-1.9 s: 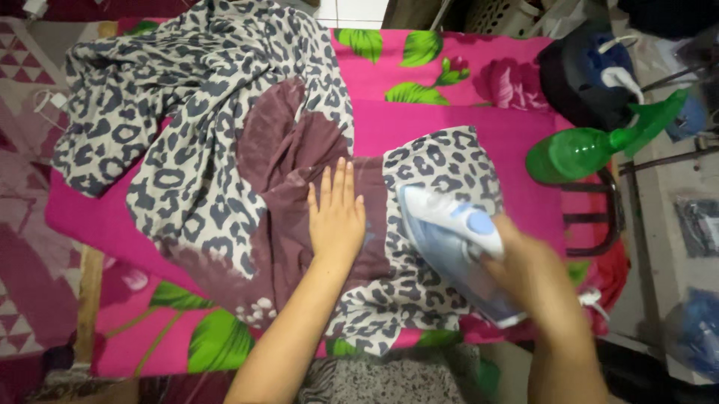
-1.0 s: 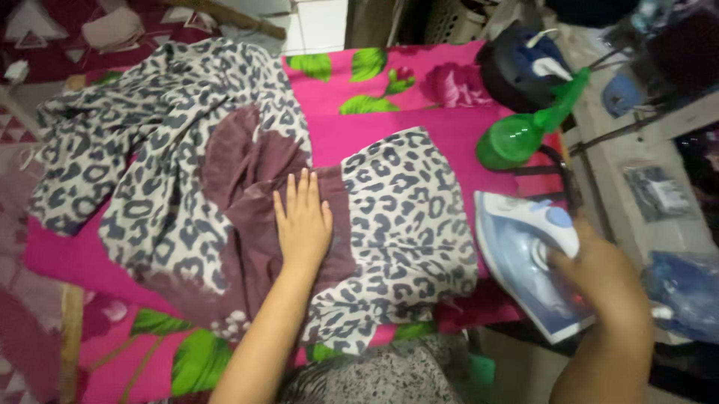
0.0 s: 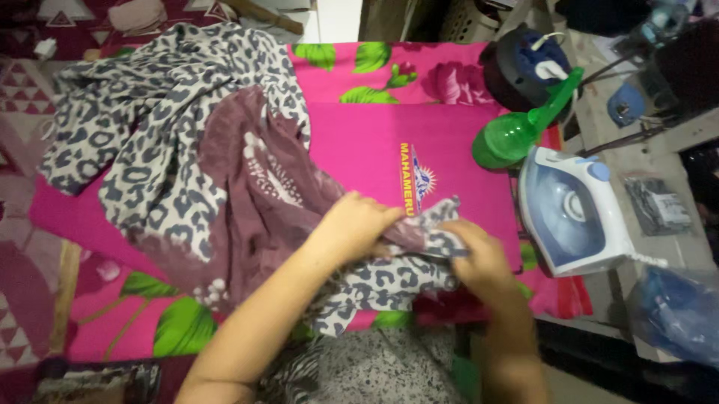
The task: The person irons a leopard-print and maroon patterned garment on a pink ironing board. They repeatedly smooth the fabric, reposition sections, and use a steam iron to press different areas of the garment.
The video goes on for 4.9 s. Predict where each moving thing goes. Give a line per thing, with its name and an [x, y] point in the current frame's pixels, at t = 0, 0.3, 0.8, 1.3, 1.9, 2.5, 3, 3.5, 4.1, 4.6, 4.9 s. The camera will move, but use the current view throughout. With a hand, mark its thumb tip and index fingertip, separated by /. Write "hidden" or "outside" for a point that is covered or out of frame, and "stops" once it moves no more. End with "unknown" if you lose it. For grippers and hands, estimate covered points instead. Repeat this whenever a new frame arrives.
leopard-print and maroon garment: [253, 185] [232, 206] [206, 231] [255, 102] [283, 167] [276, 148] [238, 14] [215, 143] [208, 155] [215, 157] [215, 158]
left hand: [390, 251]/[395, 221] [271, 193]/[277, 186] [131, 325]/[144, 292] [74, 84]/[66, 35] [258, 261]/[258, 223] [285, 171]/[281, 170] outside [115, 206]/[130, 172] [262, 232]/[267, 208] [356, 269]/[368, 254] [358, 271]/[362, 258]
right hand: [455, 255]/[439, 225] [473, 287]/[464, 263] [325, 321]/[300, 316] [421, 30]/[406, 6] [436, 265]/[421, 246] [409, 196]/[401, 138] outside [386, 237]/[358, 222] [359, 122]/[362, 117] [335, 90]/[342, 86] [342, 108]/[348, 106]

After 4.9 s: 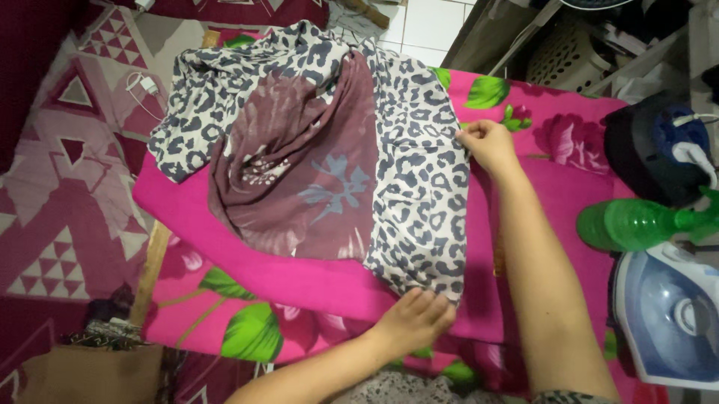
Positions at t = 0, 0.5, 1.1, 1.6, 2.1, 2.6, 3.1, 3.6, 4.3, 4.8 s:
leopard-print and maroon garment: [320, 157] [322, 159] [331, 153] [321, 152] [316, 156] [310, 159] [312, 160] [313, 159] [313, 161] [366, 160]
left hand: [440, 317]/[449, 306] [429, 317]/[431, 296] [457, 307]/[454, 306] [407, 327]/[416, 312] [423, 333]/[431, 317] [426, 328]/[427, 315] [430, 328]/[425, 319] [420, 327]/[421, 315] [419, 323]/[419, 315] [509, 348]/[527, 340]
right hand: [457, 137]/[462, 134] [464, 137]/[471, 133] [483, 145]/[479, 147] [443, 120]/[443, 119] [399, 129]/[400, 129] [403, 139]/[409, 134] [421, 129]/[424, 126] [409, 122]/[414, 121] [437, 121]/[444, 119] [558, 155]/[559, 152]

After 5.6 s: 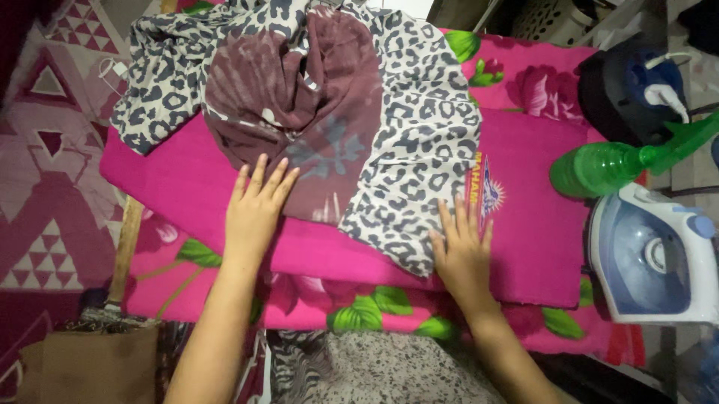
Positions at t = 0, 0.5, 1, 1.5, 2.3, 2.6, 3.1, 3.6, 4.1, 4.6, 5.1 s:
blue and white steam iron: [652, 255] [652, 255] [653, 249] [657, 283] [453, 204] [423, 187] [413, 186] [474, 191] [413, 261] [402, 214] [395, 225]
left hand: [283, 197]/[298, 166] [394, 229]/[396, 196] [471, 231]/[469, 197] [468, 223]/[475, 197] [336, 165]/[336, 136] [334, 163]/[333, 134] [332, 164]/[329, 133] [331, 164]/[327, 134] [334, 164]/[330, 135] [332, 169]/[334, 138] [329, 170]/[333, 140]
right hand: [433, 231]/[444, 202] [402, 253]/[409, 220] [650, 248]/[679, 236] [676, 287]/outside [475, 202]/[472, 161] [437, 185]/[429, 147] [428, 185]/[429, 151] [486, 187]/[504, 151] [430, 265]/[435, 233] [424, 218]/[423, 184] [409, 224]/[412, 191]

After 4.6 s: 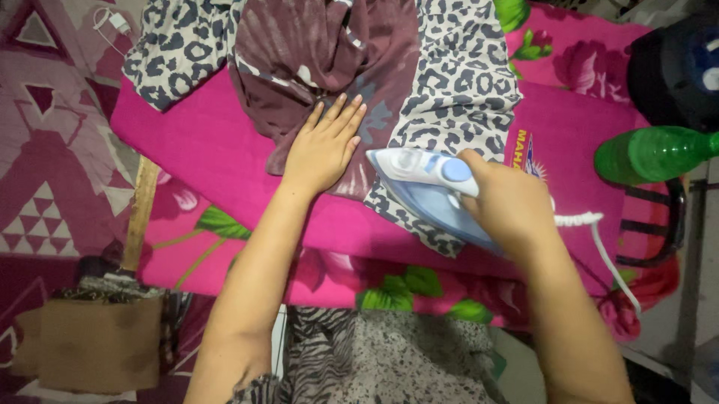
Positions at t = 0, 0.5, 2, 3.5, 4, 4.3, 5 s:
blue and white steam iron: [436, 195] [428, 207] [400, 216] [653, 289] [680, 242] stops
leopard-print and maroon garment: [337, 79] [337, 79] [337, 79] [337, 79] [337, 79] [337, 79] [337, 102]
left hand: [357, 141]/[362, 106] [353, 141]/[360, 108] [321, 138]/[316, 102] [430, 241]/[442, 208] [487, 264]/[517, 242] [403, 238]/[446, 218] [366, 267]/[365, 255]
right hand: [462, 201]/[464, 164] [446, 207]/[451, 171] [404, 220]/[432, 206] [665, 278]/[698, 279] [713, 219]/[718, 225] [713, 211]/outside [457, 207]/[464, 182]

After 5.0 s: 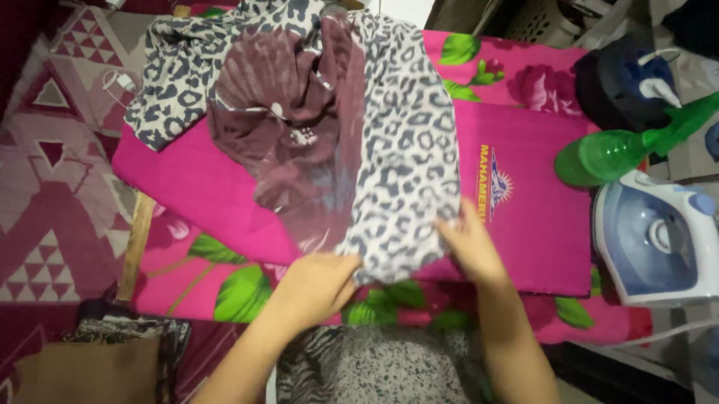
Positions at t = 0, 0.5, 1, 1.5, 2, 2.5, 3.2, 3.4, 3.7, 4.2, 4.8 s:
blue and white steam iron: [655, 239] [655, 239] [655, 239] [655, 239] [655, 239] [655, 239] [655, 239] [647, 234] [599, 290] [459, 250] [448, 239]
leopard-print and maroon garment: [315, 135] [305, 163] [309, 155] [290, 156] [340, 149] [337, 134] stops
left hand: [351, 280]/[349, 269] [400, 290]/[400, 273] [416, 237]/[415, 232] [360, 230]/[348, 219] [462, 279]/[462, 255] [404, 174]/[397, 139] [476, 217]/[480, 181] [493, 230]/[497, 195] [407, 190]/[410, 161] [378, 181]/[381, 151] [374, 179]/[376, 149]
right hand: [434, 221]/[440, 198] [450, 128]/[455, 129] [411, 81]/[417, 70] [376, 62]/[386, 42] [504, 68]/[510, 56] [462, 175]/[467, 151] [671, 241]/[717, 223] [660, 238]/[701, 238] [630, 307]/[655, 291] [490, 262]/[500, 248] [477, 251]/[483, 235]

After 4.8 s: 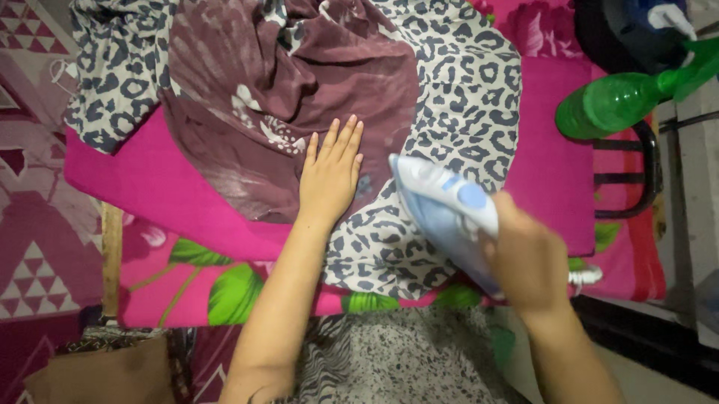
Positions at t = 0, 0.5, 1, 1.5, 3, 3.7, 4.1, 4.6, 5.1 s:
blue and white steam iron: [449, 219] [466, 189] [486, 192] [523, 194] [507, 150] [455, 123] [452, 146] [519, 132] [433, 213]
left hand: [360, 157]/[359, 122] [359, 158]/[355, 123] [361, 159]/[357, 124] [360, 160]/[356, 124] [373, 93]/[374, 57] [354, 92]/[351, 58] [345, 93]/[341, 57] [341, 92]/[335, 58] [323, 103]/[316, 69]
right hand: [483, 229]/[489, 211] [493, 190]/[506, 165] [498, 181]/[530, 182] [545, 174]/[576, 185] [515, 154]/[545, 145] [465, 131]/[484, 109] [476, 165]/[493, 133] [529, 133]/[568, 116] [447, 231]/[466, 219]

